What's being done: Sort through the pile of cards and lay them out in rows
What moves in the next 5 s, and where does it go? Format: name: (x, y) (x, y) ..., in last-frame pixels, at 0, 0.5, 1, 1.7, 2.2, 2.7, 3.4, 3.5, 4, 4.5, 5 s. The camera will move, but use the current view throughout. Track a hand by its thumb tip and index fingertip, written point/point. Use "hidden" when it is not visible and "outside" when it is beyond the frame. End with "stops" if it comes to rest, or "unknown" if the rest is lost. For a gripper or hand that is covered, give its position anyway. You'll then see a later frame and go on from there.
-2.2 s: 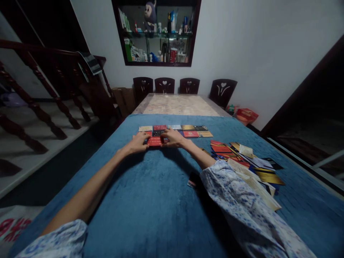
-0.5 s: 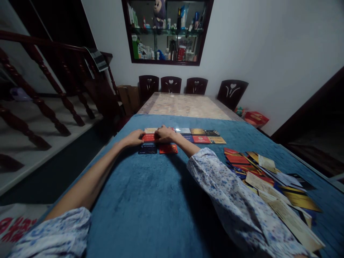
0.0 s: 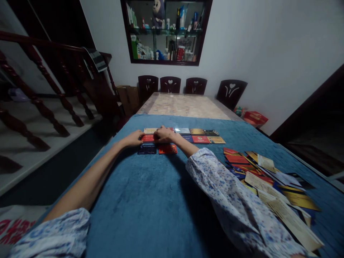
left hand: (141, 142)/(146, 140) (142, 142)/(147, 139) (143, 141)/(147, 135) (155, 139)/(158, 142) (174, 145)/(179, 146) (195, 151)/(200, 153) (203, 158)/(205, 156) (202, 157)/(204, 156) (204, 163)/(204, 157) (203, 164)/(205, 157) (204, 162)/(203, 162)
right hand: (155, 143)/(156, 140) (155, 143)/(156, 140) (156, 140)/(155, 136) (165, 141)/(165, 141) (186, 146)/(183, 147) (211, 150)/(207, 151) (215, 157)/(209, 155) (214, 158)/(208, 155) (213, 162)/(208, 155) stops

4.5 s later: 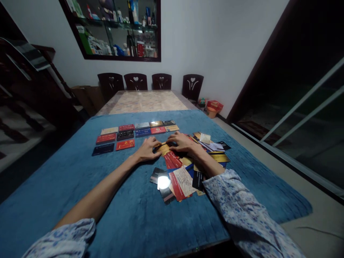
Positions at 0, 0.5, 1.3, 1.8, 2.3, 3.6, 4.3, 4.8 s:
shiny gold card: (164, 146) (164, 146) (162, 141) stops
left hand: (160, 152)/(162, 146) (160, 151)/(160, 151) (154, 140)/(158, 139) (153, 142)/(158, 139) (154, 141)/(156, 140) (153, 138)/(154, 139) (153, 141)/(156, 135) (154, 144)/(158, 137)
right hand: (169, 149)/(165, 144) (169, 149)/(166, 145) (170, 139)/(167, 139) (171, 143)/(167, 139) (170, 139)/(169, 139) (169, 139)/(164, 137) (170, 137)/(165, 134) (170, 142)/(165, 135)

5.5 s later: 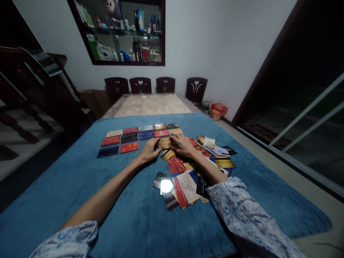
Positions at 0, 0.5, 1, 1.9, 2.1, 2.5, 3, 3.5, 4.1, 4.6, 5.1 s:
shiny gold card: (165, 144) (166, 143) (164, 137) (161, 126) stops
left hand: (160, 149)/(162, 140) (160, 149)/(162, 142) (159, 143)/(161, 137) (156, 131)/(156, 128) (156, 130)/(156, 128) (156, 130)/(156, 128) (155, 131)/(155, 131) (155, 131)/(156, 130) (156, 126)/(159, 124) (169, 130)/(171, 132) (179, 138)/(181, 140)
right hand: (172, 147)/(169, 138) (172, 147)/(169, 140) (171, 143)/(169, 137) (167, 130)/(166, 127) (166, 129)/(166, 127) (166, 129)/(164, 127) (166, 129)/(163, 127) (166, 129)/(163, 127) (170, 127)/(167, 126) (185, 129)/(183, 131) (196, 140)/(193, 140)

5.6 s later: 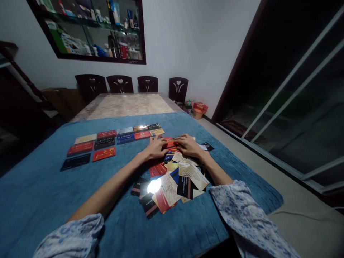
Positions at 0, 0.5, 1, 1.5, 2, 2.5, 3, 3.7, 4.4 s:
left hand: (168, 151)/(167, 150) (168, 150)/(168, 151) (167, 143)/(168, 147) (161, 143)/(168, 141) (162, 145)/(169, 139) (162, 145)/(169, 138) (163, 147)/(168, 137) (162, 148)/(167, 141) (159, 152)/(163, 144)
right hand: (177, 147)/(172, 144) (177, 147)/(173, 146) (179, 144)/(176, 143) (181, 143)/(175, 139) (180, 144)/(174, 138) (180, 144)/(174, 138) (177, 147)/(174, 137) (176, 149)/(173, 139) (172, 151)/(170, 143)

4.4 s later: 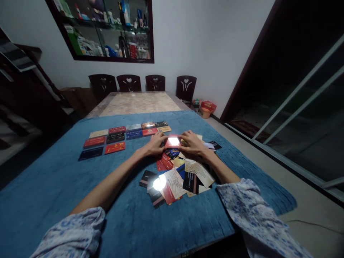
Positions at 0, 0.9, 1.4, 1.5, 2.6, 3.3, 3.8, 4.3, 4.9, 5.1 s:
red card with pale lettering: (173, 142) (157, 147) (141, 149) (138, 149) (103, 146) (94, 144) stops
left hand: (165, 148)/(169, 141) (150, 153)/(153, 145) (134, 156)/(139, 147) (131, 157)/(136, 147) (96, 154)/(102, 144) (88, 151)/(95, 143) (87, 152)/(93, 149) (88, 151)/(93, 148) (89, 151)/(96, 146) (88, 150)/(95, 142)
right hand: (178, 148)/(177, 140) (163, 151)/(162, 145) (150, 153)/(149, 148) (147, 154)/(146, 148) (111, 150)/(111, 142) (102, 147)/(105, 141) (104, 147)/(106, 143) (105, 147)/(106, 144) (104, 147)/(105, 143) (103, 145)/(105, 141)

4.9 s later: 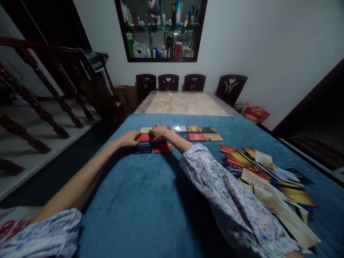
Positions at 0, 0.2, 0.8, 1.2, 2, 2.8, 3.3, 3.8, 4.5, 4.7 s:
left hand: (139, 143)/(143, 139) (138, 141)/(143, 134) (153, 137)/(153, 139) (166, 141)/(168, 143) (197, 149)/(200, 151) (221, 152)/(222, 155) (223, 153)/(228, 152) (224, 156)/(227, 156) (227, 155)/(226, 157) (224, 150)/(227, 153)
right hand: (151, 142)/(151, 137) (151, 139)/(151, 135) (160, 136)/(159, 136) (175, 142)/(173, 142) (217, 152)/(214, 152) (239, 159)/(241, 161) (247, 163)/(234, 159) (245, 162)/(236, 158) (246, 161)/(238, 157) (250, 157)/(240, 155)

